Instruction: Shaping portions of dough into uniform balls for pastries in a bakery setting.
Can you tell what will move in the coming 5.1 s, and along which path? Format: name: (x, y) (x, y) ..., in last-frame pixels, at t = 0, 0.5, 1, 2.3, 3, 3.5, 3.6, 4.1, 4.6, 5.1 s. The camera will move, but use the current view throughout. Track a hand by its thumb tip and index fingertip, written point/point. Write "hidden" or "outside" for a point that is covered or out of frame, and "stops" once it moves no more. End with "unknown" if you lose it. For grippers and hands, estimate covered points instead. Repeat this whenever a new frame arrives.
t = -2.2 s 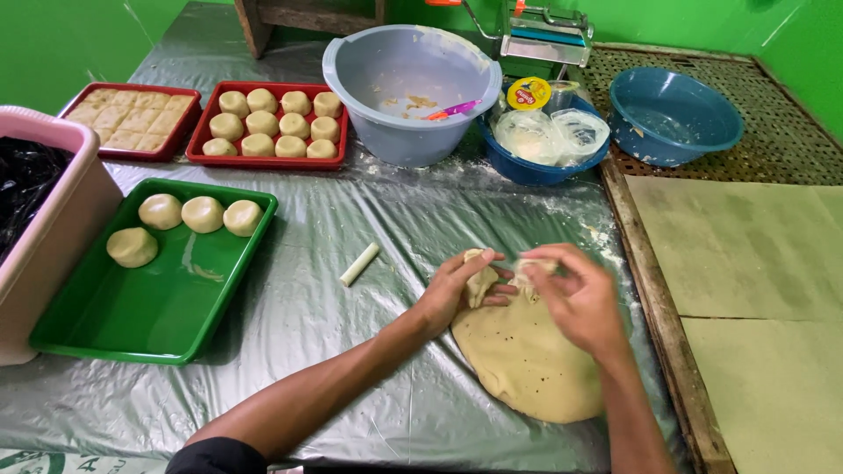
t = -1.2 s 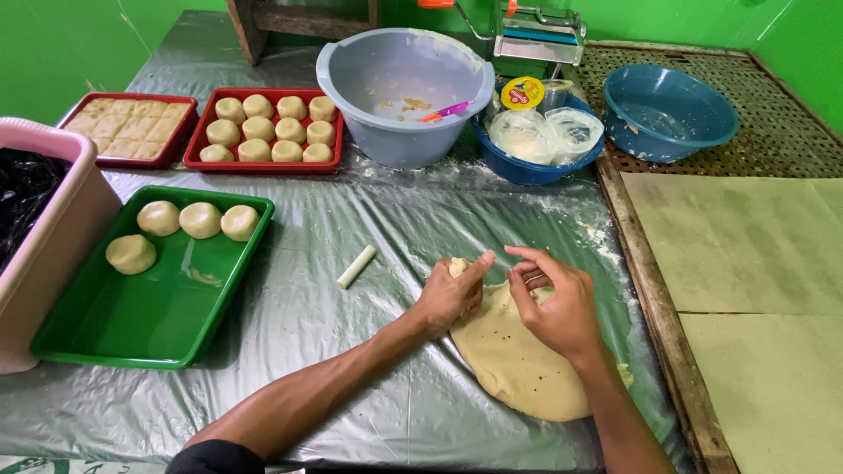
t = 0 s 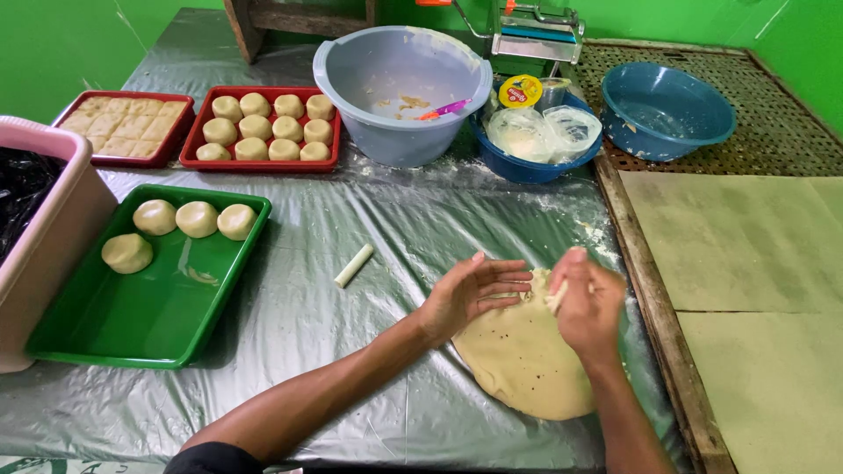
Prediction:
pale dough portion: (564, 292) (472, 276) (449, 266) (461, 274) (461, 277) (463, 280) (463, 274) (482, 262) (481, 273) (491, 282)
left hand: (481, 252)/(526, 263) (497, 261)/(503, 266) (466, 228)/(458, 277) (468, 241)/(463, 263) (468, 249)/(464, 269) (471, 252)/(466, 269) (468, 246)/(467, 262) (497, 262)/(491, 250) (495, 263)/(494, 265) (490, 264)/(499, 269)
right hand: (580, 254)/(551, 290) (472, 296)/(477, 257) (515, 258)/(516, 240) (476, 304)/(471, 295) (485, 289)/(477, 285) (496, 271)/(490, 263) (500, 267)/(495, 259) (504, 266)/(502, 247) (490, 276)/(512, 259) (499, 275)/(495, 258)

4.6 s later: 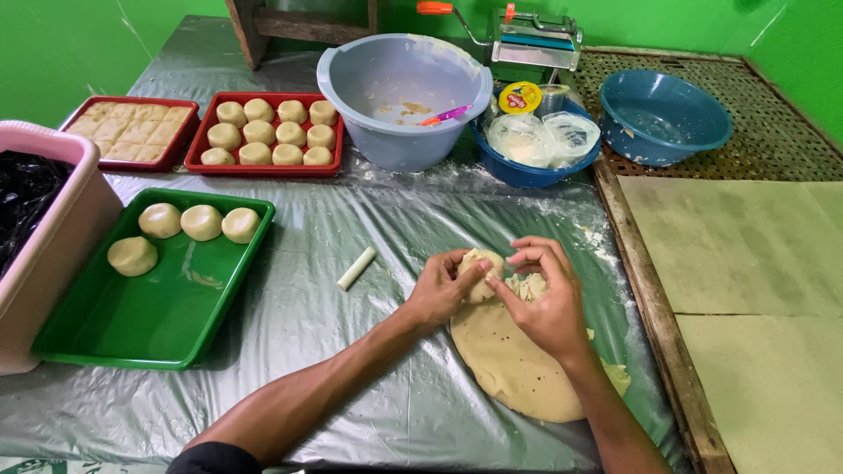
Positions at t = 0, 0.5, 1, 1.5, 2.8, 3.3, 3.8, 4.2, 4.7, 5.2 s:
pale dough portion: (479, 274) (489, 283) (489, 279) (472, 290) (508, 297) (407, 309) (380, 310) (403, 319) (401, 323) (399, 328)
left hand: (493, 264)/(492, 266) (488, 265)/(497, 270) (461, 251)/(486, 254) (483, 251)/(502, 261) (433, 251)/(501, 298) (403, 245)/(449, 235) (382, 250)/(396, 303) (352, 260)/(434, 288) (363, 238)/(442, 230) (338, 261)/(388, 195)
right hand: (488, 277)/(510, 260) (497, 276)/(493, 259) (504, 268)/(505, 253) (483, 279)/(486, 270) (478, 268)/(480, 277) (380, 342)/(391, 283) (395, 327)/(409, 240) (386, 319)/(388, 281) (355, 365)/(348, 279) (386, 401)/(401, 252)

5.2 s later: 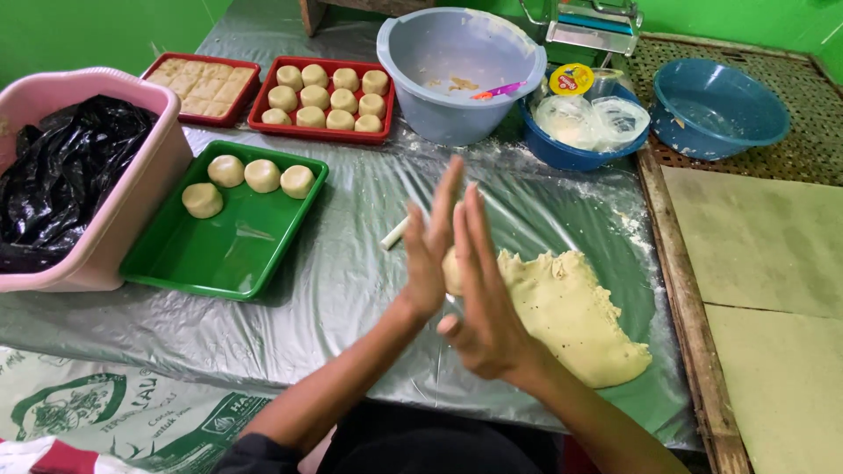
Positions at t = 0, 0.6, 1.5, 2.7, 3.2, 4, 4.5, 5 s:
pale dough portion: (456, 271) (463, 274) (474, 280) (456, 271) (463, 272) (478, 257) (480, 273) (479, 276)
left hand: (408, 203)/(451, 153) (433, 248)/(447, 174) (438, 297)/(465, 182) (421, 206)/(445, 165) (428, 208)/(447, 162) (491, 256)/(481, 232) (500, 282)/(475, 235) (491, 283)/(470, 228)
right hand: (447, 327)/(463, 203) (465, 316)/(465, 200) (501, 261)/(484, 196) (480, 312)/(461, 213) (493, 325)/(472, 204) (464, 277)/(469, 228) (452, 274)/(463, 253) (453, 286)/(460, 259)

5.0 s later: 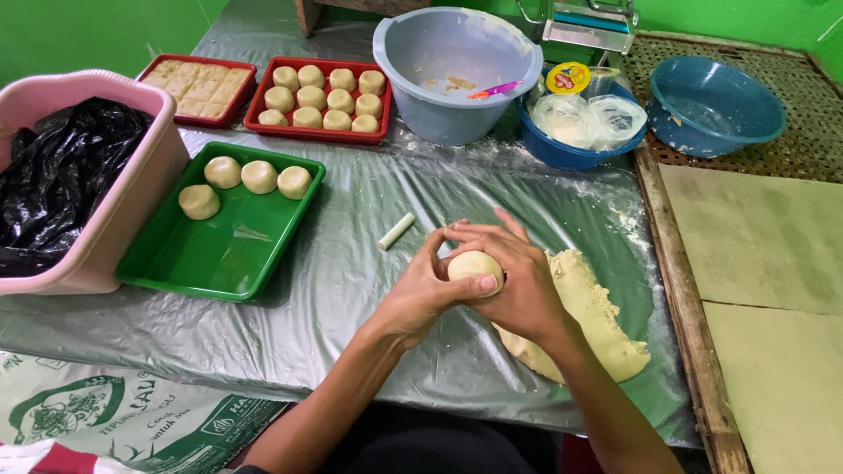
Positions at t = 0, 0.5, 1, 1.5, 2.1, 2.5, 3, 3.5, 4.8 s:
right hand: (448, 284)/(455, 257) (447, 281)/(450, 259) (445, 286)/(441, 259) (448, 291)/(443, 249) (444, 280)/(447, 260) (446, 285)/(447, 238) (447, 282)/(449, 264) (450, 283)/(455, 259) (452, 293)/(450, 249)

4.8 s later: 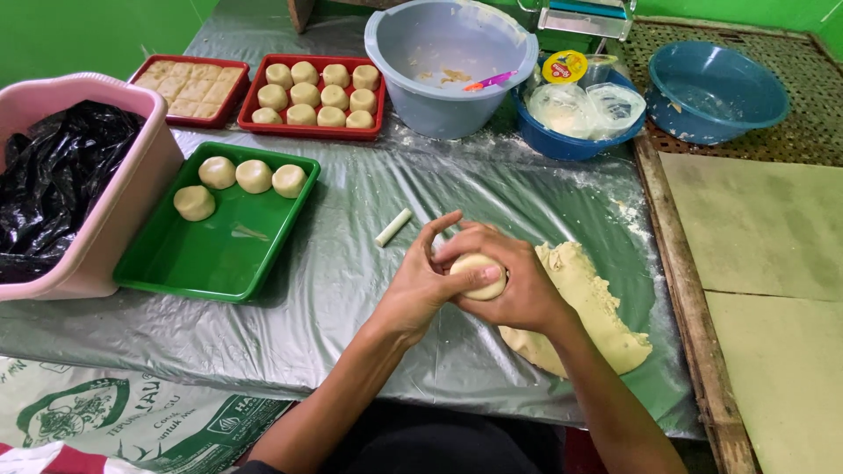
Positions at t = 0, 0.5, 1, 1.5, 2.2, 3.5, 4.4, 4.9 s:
left hand: (487, 274)/(455, 217) (488, 277)/(460, 223) (489, 277)/(458, 226) (495, 285)/(458, 221) (486, 264)/(457, 226) (483, 267)/(460, 232) stops

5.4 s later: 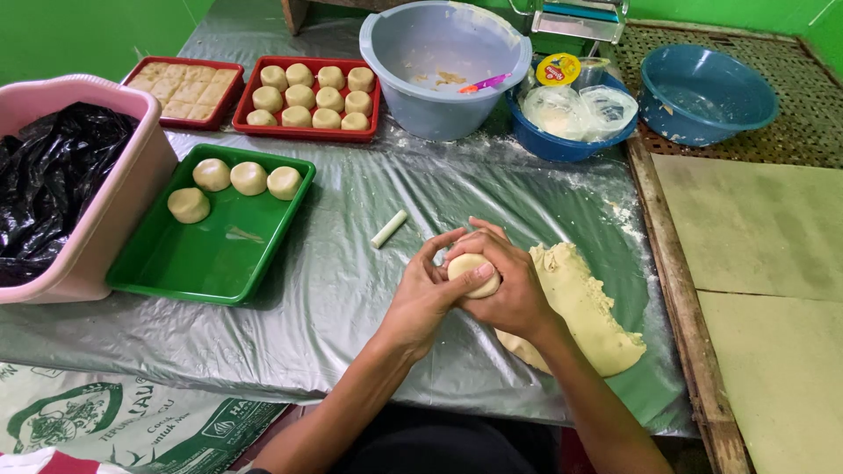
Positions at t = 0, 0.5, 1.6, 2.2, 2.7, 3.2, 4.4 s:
pale dough portion: (473, 275) (477, 278) (476, 273) (475, 261) (467, 255) (456, 263) (466, 286)
left hand: (483, 272)/(461, 236) (485, 280)/(462, 238) (476, 253)/(463, 236) (465, 253)/(460, 231) (474, 282)/(469, 250) (473, 257)/(477, 271) (486, 278)/(484, 288)
right hand: (450, 281)/(449, 258) (445, 281)/(450, 261) (446, 280)/(448, 250) (460, 291)/(471, 233) (459, 269)/(467, 234) (451, 289)/(446, 230) (449, 306)/(445, 241)

